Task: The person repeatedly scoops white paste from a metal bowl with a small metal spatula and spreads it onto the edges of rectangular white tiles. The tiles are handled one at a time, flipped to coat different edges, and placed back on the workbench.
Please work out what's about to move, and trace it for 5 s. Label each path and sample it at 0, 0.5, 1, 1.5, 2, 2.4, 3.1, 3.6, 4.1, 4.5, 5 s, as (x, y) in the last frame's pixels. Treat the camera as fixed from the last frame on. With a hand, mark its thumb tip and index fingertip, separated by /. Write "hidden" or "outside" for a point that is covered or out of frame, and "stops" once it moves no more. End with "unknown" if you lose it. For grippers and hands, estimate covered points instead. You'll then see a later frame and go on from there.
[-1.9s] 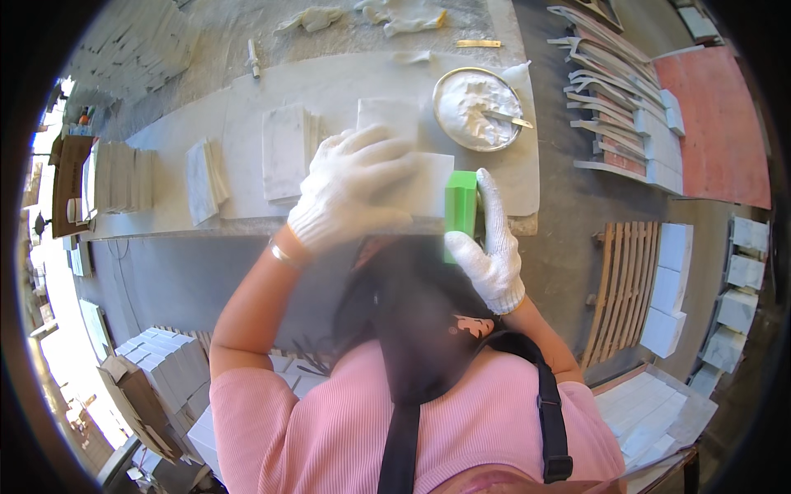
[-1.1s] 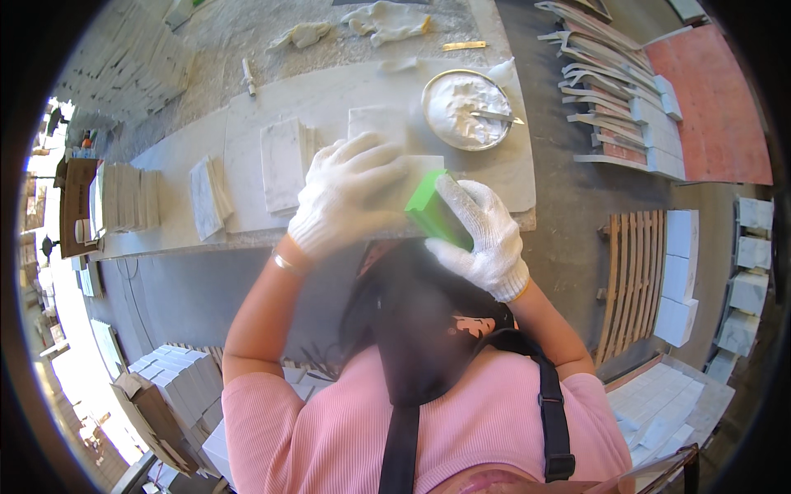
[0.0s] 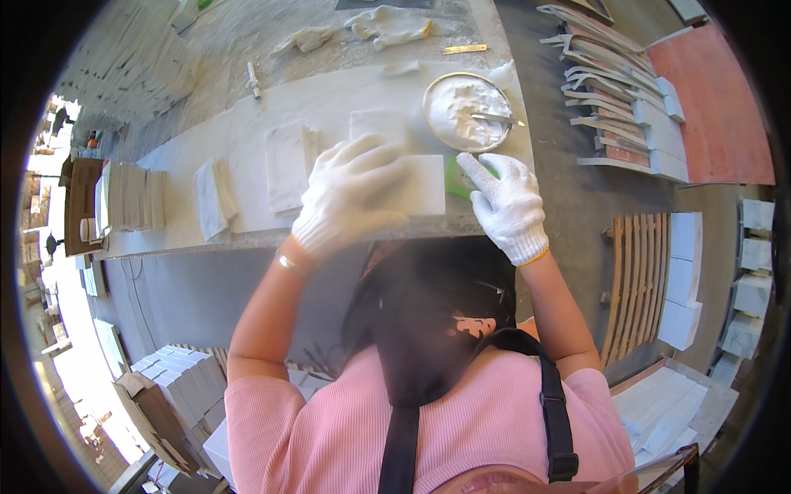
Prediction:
small grey-white oblong applicator: (400, 68) (400, 68) (400, 68) (400, 68) (400, 68) (400, 68) (400, 66) (450, 151) (435, 191) (434, 193) (440, 90)
left hand: (398, 227)/(400, 165) (400, 226)/(405, 164) (401, 225)/(401, 163) (402, 223)/(404, 164) (403, 218)/(404, 163) (410, 214)/(412, 165) (411, 223)/(413, 165) (407, 222)/(408, 163) stops
right hand: (479, 193)/(463, 157) (476, 225)/(445, 210) (452, 235)/(449, 189) (470, 207)/(449, 176) (484, 211)/(470, 201) (464, 89)/(458, 76) (418, 63)/(418, 61) (479, 169)/(470, 151) (463, 204)/(434, 192) (471, 198)/(436, 189) (440, 98)/(435, 83)

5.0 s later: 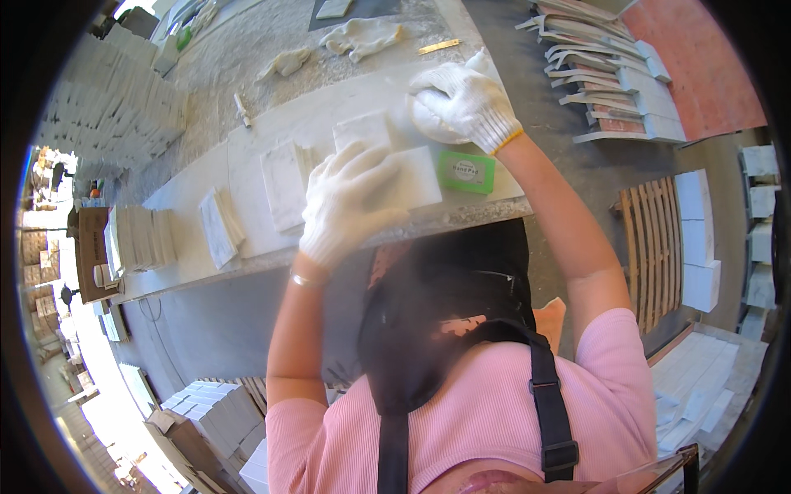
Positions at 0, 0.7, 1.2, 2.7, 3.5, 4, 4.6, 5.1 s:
white rectangular marble tile: (394, 182) (393, 184) (388, 210) (453, 241) (480, 262) (475, 249) (471, 193) (469, 183)
small grey-white oblong applicator: (418, 89) (385, 103) stops
left hand: (404, 217)/(389, 163) (401, 219)/(384, 158) (408, 259)/(357, 178) (462, 274)/(441, 200) (473, 282)/(466, 245) (468, 254)/(464, 231) (464, 196)/(459, 188) (464, 185)/(460, 175)
right hand: (418, 97)/(411, 84) (429, 201)/(431, 157) (467, 221)/(436, 162) (470, 261)/(452, 230) (501, 242)/(484, 228) (495, 233)/(479, 221) (486, 123)/(487, 105) (507, 112)/(505, 103)

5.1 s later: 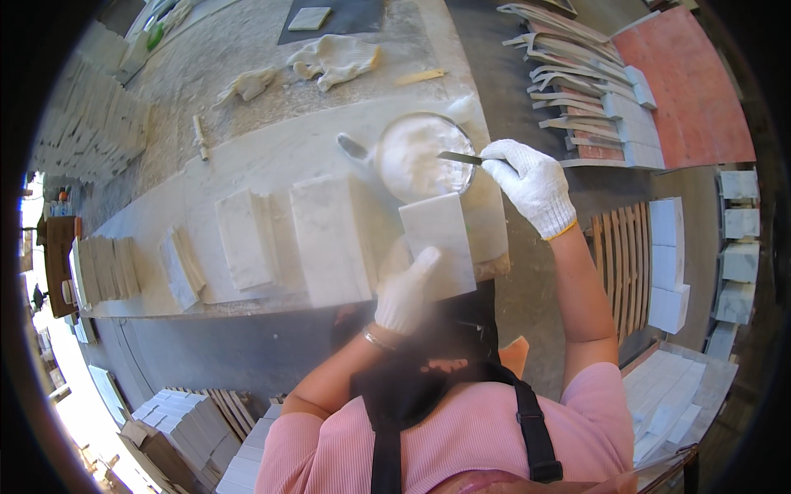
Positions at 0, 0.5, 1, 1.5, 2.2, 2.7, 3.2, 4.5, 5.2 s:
small metal spatula: (463, 158) (467, 174) (471, 178) (465, 189) (463, 192) (476, 188) (478, 167) stops
small white squeeze bottle with nozzle: (460, 109) (460, 109) (460, 109) (460, 109) (460, 109) (460, 109) (460, 109) (491, 204) (491, 204)
right hand: (489, 168)/(489, 156) (488, 174)/(481, 166) (496, 180)/(488, 170) (490, 195)/(484, 181) (489, 194)/(482, 184) (501, 189)/(494, 179) (480, 137)/(488, 127) (489, 216)/(482, 198) (489, 215)/(483, 199)

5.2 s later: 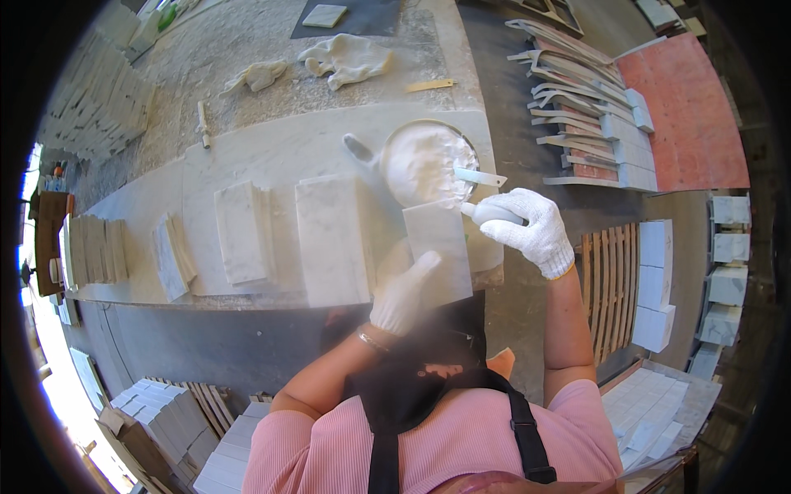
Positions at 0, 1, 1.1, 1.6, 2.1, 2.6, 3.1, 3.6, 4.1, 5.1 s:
small metal spatula: (481, 178) (481, 178) (481, 178) (481, 178) (476, 170) (470, 183) (469, 192) (468, 198) (474, 174) (479, 175)
small white squeeze bottle with nozzle: (493, 215) (522, 153) (512, 133) (474, 126) (474, 126) (474, 126) (474, 126) (474, 126) (474, 126) (509, 199)
right hand: (489, 226)/(484, 210) (514, 166)/(518, 140) (509, 142)/(513, 122) (490, 135)/(493, 118) (493, 175)/(492, 163) (491, 184)/(484, 173) (496, 196)/(490, 183) (493, 199)/(488, 188) (492, 172)/(490, 162) (500, 212)/(501, 185)

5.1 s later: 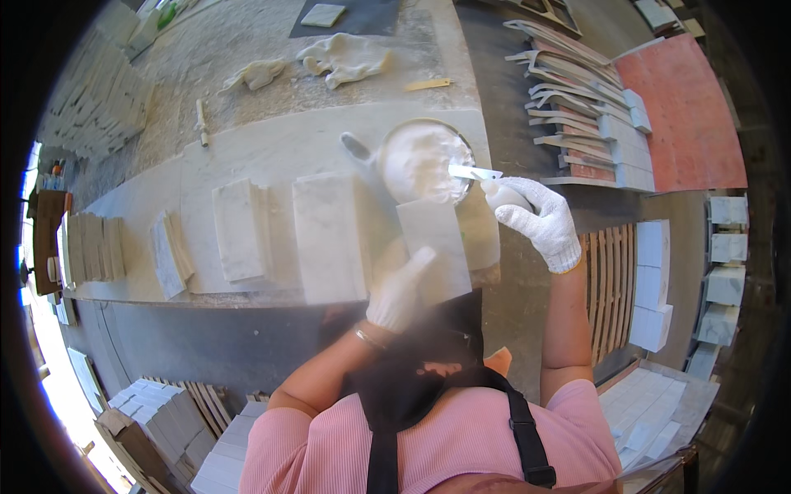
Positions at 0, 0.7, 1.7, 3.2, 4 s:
white rectangular marble tile: (434, 249) (435, 250) (435, 250) (458, 267) (337, 240)
small white squeeze bottle with nozzle: (506, 198) (486, 208) (486, 208) (467, 119) (467, 119)
left hand: (430, 251)/(431, 237) (431, 249)/(432, 236) (432, 250)/(432, 236) (444, 256)/(451, 231) (337, 255)/(333, 204)
right hand: (497, 211)/(497, 183) (479, 220)/(476, 202) (477, 222)/(477, 200) (524, 174)/(528, 151) (486, 170)/(490, 154)

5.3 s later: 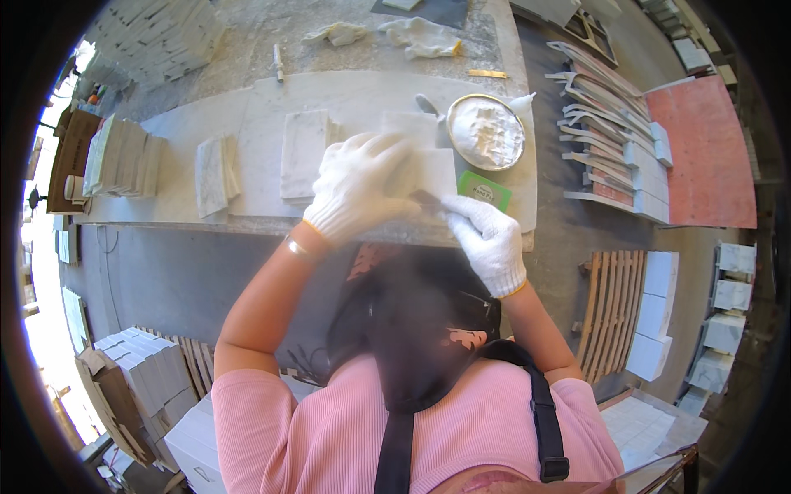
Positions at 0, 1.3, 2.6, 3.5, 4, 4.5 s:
white rectangular marble tile: (408, 178) (409, 177) (410, 190) stops
small metal spatula: (431, 201) (440, 179) (473, 178) (445, 175) (443, 183) (444, 200)
left hand: (411, 212)/(407, 146) (408, 214)/(409, 146) (415, 221)/(423, 165) stops
right hand: (456, 213)/(453, 195) (460, 189)/(456, 168) (468, 202)/(471, 180) (455, 192)/(438, 172) (454, 195)/(441, 173) (449, 210)/(437, 186)

